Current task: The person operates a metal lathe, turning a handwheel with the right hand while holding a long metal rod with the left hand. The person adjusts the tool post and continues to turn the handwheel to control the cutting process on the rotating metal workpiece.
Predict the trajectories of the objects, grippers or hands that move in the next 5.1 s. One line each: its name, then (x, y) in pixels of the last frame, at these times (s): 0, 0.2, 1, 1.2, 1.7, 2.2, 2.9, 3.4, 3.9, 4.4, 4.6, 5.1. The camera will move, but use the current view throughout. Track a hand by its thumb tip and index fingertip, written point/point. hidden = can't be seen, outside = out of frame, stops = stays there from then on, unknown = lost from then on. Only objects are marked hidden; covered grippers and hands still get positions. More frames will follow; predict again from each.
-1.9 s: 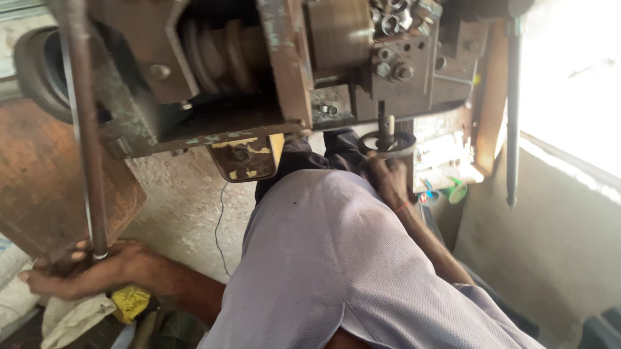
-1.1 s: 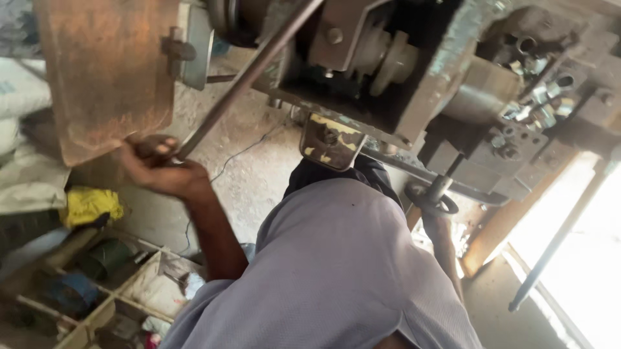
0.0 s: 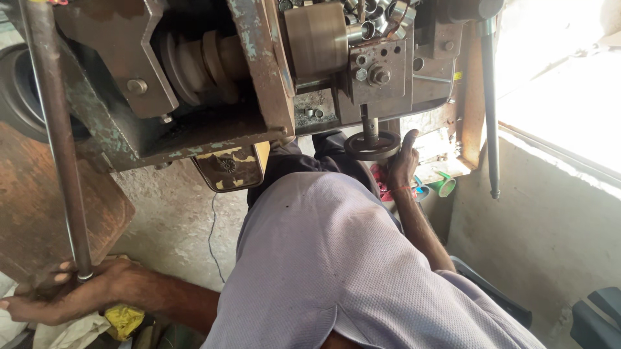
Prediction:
left hand: (17, 306)/(37, 281) (19, 311)/(37, 286) (11, 313)/(29, 287) (28, 311)/(47, 284) (9, 317)/(35, 292) (18, 314)/(36, 288) (9, 313)/(28, 286) (27, 315)/(53, 283) (1, 320)/(30, 293) (13, 314)/(34, 288) (8, 316)/(40, 293) (9, 316)/(25, 286)
right hand: (418, 132)/(384, 143) (417, 130)/(382, 138) (361, 163)/(360, 175) (361, 151)/(357, 149) (374, 154)/(370, 152) (413, 132)/(381, 140) (362, 150)/(356, 149) (371, 151)/(366, 141) (359, 150)/(356, 142) (411, 132)/(380, 143) (413, 129)/(379, 141) (341, 155)/(340, 153)

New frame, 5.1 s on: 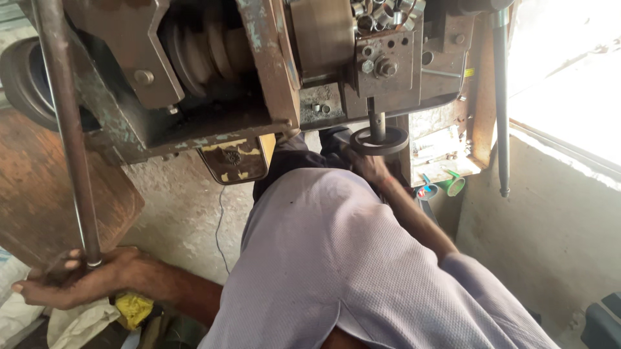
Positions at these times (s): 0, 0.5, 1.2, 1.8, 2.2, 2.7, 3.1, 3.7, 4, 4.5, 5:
left hand: (28, 295)/(44, 268) (65, 269)/(39, 283) (28, 294)/(58, 275) (32, 294)/(56, 272) (35, 294)/(51, 268) (29, 291)/(48, 269) (32, 298)/(46, 275) (25, 294)/(46, 273) (28, 294)/(49, 271) (33, 298)/(49, 270) (24, 297)/(45, 271)
right hand: (352, 150)/(351, 148) (372, 154)/(367, 145) (360, 155)/(358, 152) (429, 128)/(394, 137) (418, 131)/(388, 147) (390, 161)/(382, 165) (369, 146)/(369, 138) (385, 144)/(375, 153) (425, 130)/(391, 138) (427, 126)/(391, 135) (398, 144)/(392, 141)

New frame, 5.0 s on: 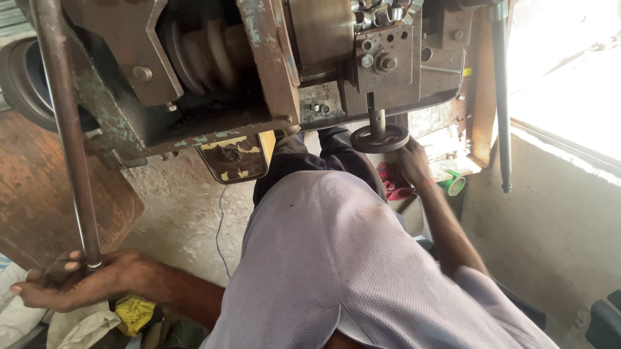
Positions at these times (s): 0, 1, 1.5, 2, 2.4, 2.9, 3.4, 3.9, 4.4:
left hand: (21, 295)/(42, 270) (26, 292)/(44, 268) (32, 297)/(53, 269) (28, 293)/(48, 266) (22, 293)/(42, 270) (28, 296)/(50, 270) (24, 295)/(50, 274) (34, 294)/(50, 270) (33, 294)/(50, 270)
right hand: (398, 142)/(391, 139) (360, 151)/(358, 147) (428, 125)/(393, 137) (405, 132)/(384, 148) (399, 139)/(388, 135) (374, 144)/(370, 137) (362, 154)/(359, 151) (428, 127)/(392, 135) (405, 134)/(398, 137)

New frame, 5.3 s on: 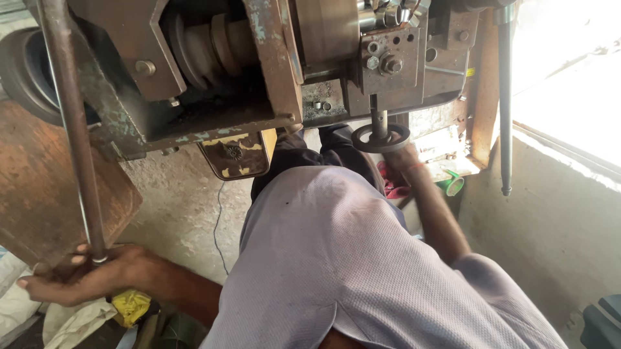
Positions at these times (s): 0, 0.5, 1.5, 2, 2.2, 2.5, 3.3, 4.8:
left hand: (31, 289)/(55, 265) (25, 288)/(43, 267) (27, 291)/(42, 259) (24, 286)/(42, 262) (35, 288)/(53, 262) (20, 290)/(42, 264) (25, 292)/(44, 264) (26, 290)/(47, 267)
right hand: (375, 145)/(372, 136) (362, 147)/(361, 140) (397, 139)/(382, 150) (381, 158)/(369, 162) (376, 153)/(368, 148) (355, 159)/(354, 157) (428, 130)/(392, 139) (347, 152)/(353, 154)

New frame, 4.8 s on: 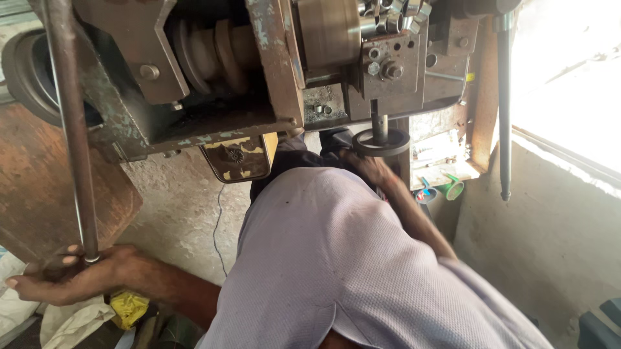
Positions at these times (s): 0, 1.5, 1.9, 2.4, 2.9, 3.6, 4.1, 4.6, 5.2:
left hand: (24, 289)/(45, 266) (27, 288)/(47, 262) (21, 290)/(42, 264) (24, 289)/(48, 265) (21, 289)/(40, 263) (24, 288)/(44, 264) (24, 289)/(42, 265) (37, 289)/(62, 265) (23, 290)/(52, 269)
right hand: (347, 154)/(352, 155) (364, 156)/(361, 152) (380, 163)/(373, 168) (353, 156)/(354, 154) (393, 146)/(378, 157) (431, 129)/(395, 138) (380, 140)/(371, 139) (381, 151)/(375, 142) (365, 154)/(362, 153)

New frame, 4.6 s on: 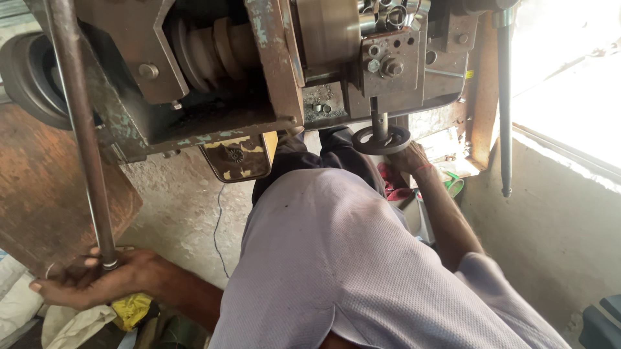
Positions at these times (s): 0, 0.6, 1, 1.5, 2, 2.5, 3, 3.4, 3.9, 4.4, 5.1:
long metal lever rod: (83, 130) (79, 127) (78, 129) (80, 130) (75, 132) (78, 131) (78, 130) (77, 131) (77, 131) (76, 129) (73, 120)
left hand: (38, 289)/(63, 265) (24, 290)/(53, 269) (23, 286)/(46, 262) (27, 287)/(47, 264) (23, 289)/(46, 267) (28, 291)/(49, 266) (29, 286)/(45, 262) (30, 287)/(55, 267) (25, 286)/(47, 264) stops
right hand: (381, 148)/(375, 140) (366, 152)/(363, 151) (430, 131)/(394, 138) (430, 130)/(394, 137) (397, 154)/(387, 156) (367, 149)/(361, 142) (369, 158)/(365, 154) (425, 128)/(391, 133) (429, 127)/(392, 131) (428, 125)/(391, 130) (353, 153)/(353, 161)

